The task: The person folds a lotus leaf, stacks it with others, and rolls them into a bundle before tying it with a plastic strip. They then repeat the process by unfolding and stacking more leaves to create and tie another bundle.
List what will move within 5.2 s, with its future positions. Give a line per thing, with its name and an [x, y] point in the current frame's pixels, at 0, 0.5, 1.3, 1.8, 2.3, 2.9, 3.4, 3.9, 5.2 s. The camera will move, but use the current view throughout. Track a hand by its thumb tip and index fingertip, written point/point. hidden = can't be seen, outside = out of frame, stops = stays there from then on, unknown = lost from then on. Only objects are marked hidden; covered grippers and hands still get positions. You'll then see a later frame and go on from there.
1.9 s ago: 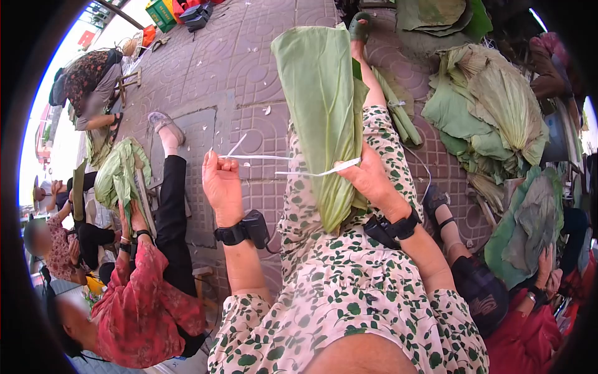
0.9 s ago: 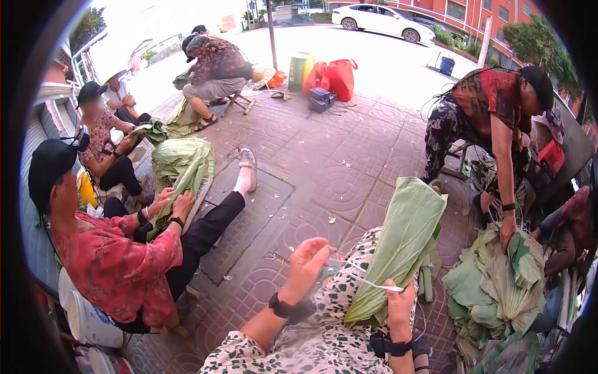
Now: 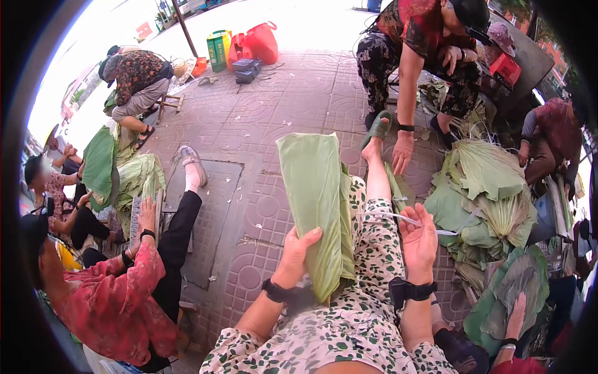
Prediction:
stack of green lotus leaves: [318, 208] [320, 206] [323, 208] [345, 199] [341, 204] [337, 206] [328, 210] [341, 207] [353, 199]
white plastic strip: [404, 218] [471, 253] hidden hidden hidden hidden hidden hidden hidden
left hand: [319, 230]/[319, 220] [316, 229]/[317, 218] [319, 226]/[319, 216] [341, 227]/[332, 206] [319, 229]/[311, 210] [323, 241]/[305, 213] [292, 234]/[289, 221] [287, 231]/[284, 222] [341, 240]/[337, 199]
right hand: [431, 215]/[418, 205] [501, 268]/[497, 257] [425, 255]/[425, 244] [365, 243]/[359, 228] [381, 230]/[373, 218] [347, 255]/[355, 223] [366, 232]/[373, 215] [389, 231]/[386, 222] [406, 227]/[403, 215]

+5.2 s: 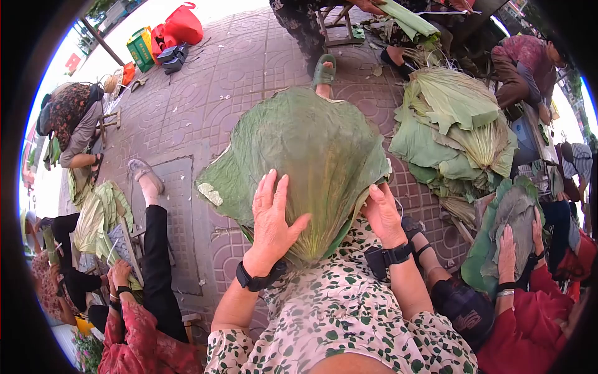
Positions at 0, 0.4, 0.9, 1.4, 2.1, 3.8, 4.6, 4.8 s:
stack of green lotus leaves: [304, 168] [304, 170] [311, 173] [306, 171] [307, 175] hidden [305, 179] [296, 179]
right hand: [375, 187]/[369, 170] [363, 191]/[362, 178] [373, 189]/[365, 176] [388, 192]/[386, 175] [487, 248]/[492, 222] unknown

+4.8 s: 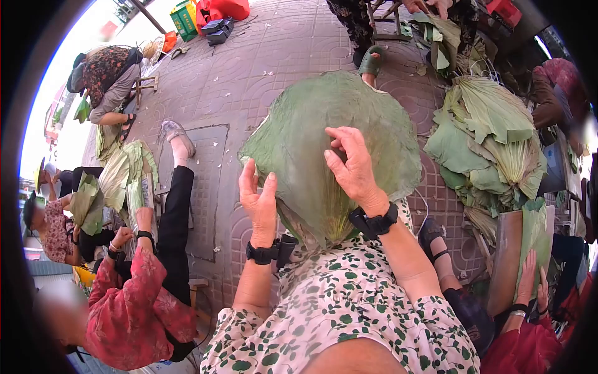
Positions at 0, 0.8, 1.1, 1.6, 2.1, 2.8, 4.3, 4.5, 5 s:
stack of green lotus leaves: [332, 154] [326, 155] [323, 157] [344, 152] [342, 152] [334, 154] [330, 160] stops
left hand: [276, 177]/[258, 162] [248, 180]/[259, 170] [256, 170]/[258, 161] [307, 193]/[317, 174] [294, 183]/[285, 161] [281, 197]/[283, 195] [294, 221]/[299, 210] [294, 222]/[298, 214] [281, 214]/[269, 193]
right hand: [332, 152]/[331, 133] [306, 188]/[300, 164] [307, 187]/[303, 165] [312, 195]/[304, 172] [317, 183]/[308, 160] [347, 168]/[345, 150] [372, 154]/[373, 133] [352, 171]/[349, 152] [336, 191]/[331, 169]

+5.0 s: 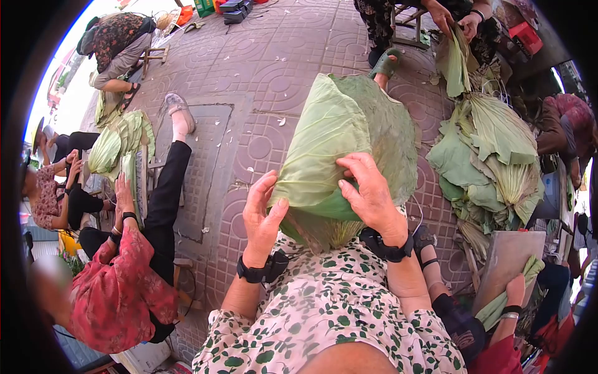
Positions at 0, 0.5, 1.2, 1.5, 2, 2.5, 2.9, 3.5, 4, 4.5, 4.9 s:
stack of green lotus leaves: [344, 157] [344, 157] [347, 156] [349, 156] [350, 157] [350, 157] [349, 157] [351, 157] [351, 160] [353, 159] [360, 160]
left hand: [285, 202]/[275, 179] [292, 201]/[276, 172] [303, 196]/[296, 163] [305, 194]/[291, 158] [308, 195]/[295, 160] [309, 194]/[296, 161] [308, 195]/[294, 162] stops

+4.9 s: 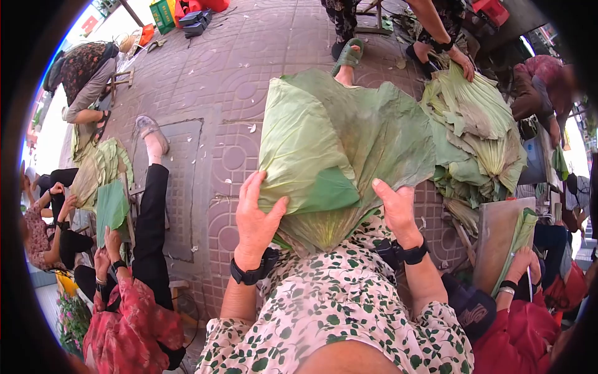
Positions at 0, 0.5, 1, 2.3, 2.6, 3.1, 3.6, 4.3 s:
stack of green lotus leaves: [332, 157] [319, 155] [308, 151] [301, 153] stops
left hand: [283, 200]/[263, 172] [275, 195]/[256, 171] [273, 187]/[260, 166] [280, 184]/[271, 166] [276, 180]/[259, 159] [276, 177]/[261, 155] [276, 181]/[265, 162] [275, 181]/[269, 166]
right hand: [375, 183]/[378, 163] [360, 156]/[360, 136] [338, 163]/[342, 146] [303, 177]/[304, 145] [308, 174]/[305, 145] stops

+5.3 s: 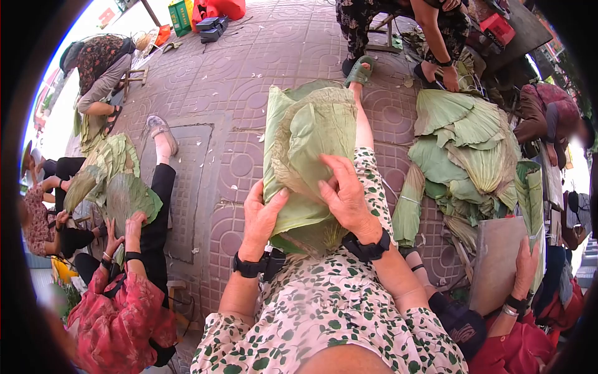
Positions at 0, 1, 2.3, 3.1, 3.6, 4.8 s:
left hand: [286, 191]/[279, 176] [300, 140]/[292, 115] [321, 169]/[316, 133] [290, 182]/[277, 148] [291, 191]/[285, 162] [298, 207]/[296, 180]
right hand: [323, 185]/[323, 159] [324, 188]/[319, 164] [322, 187]/[315, 169] stops

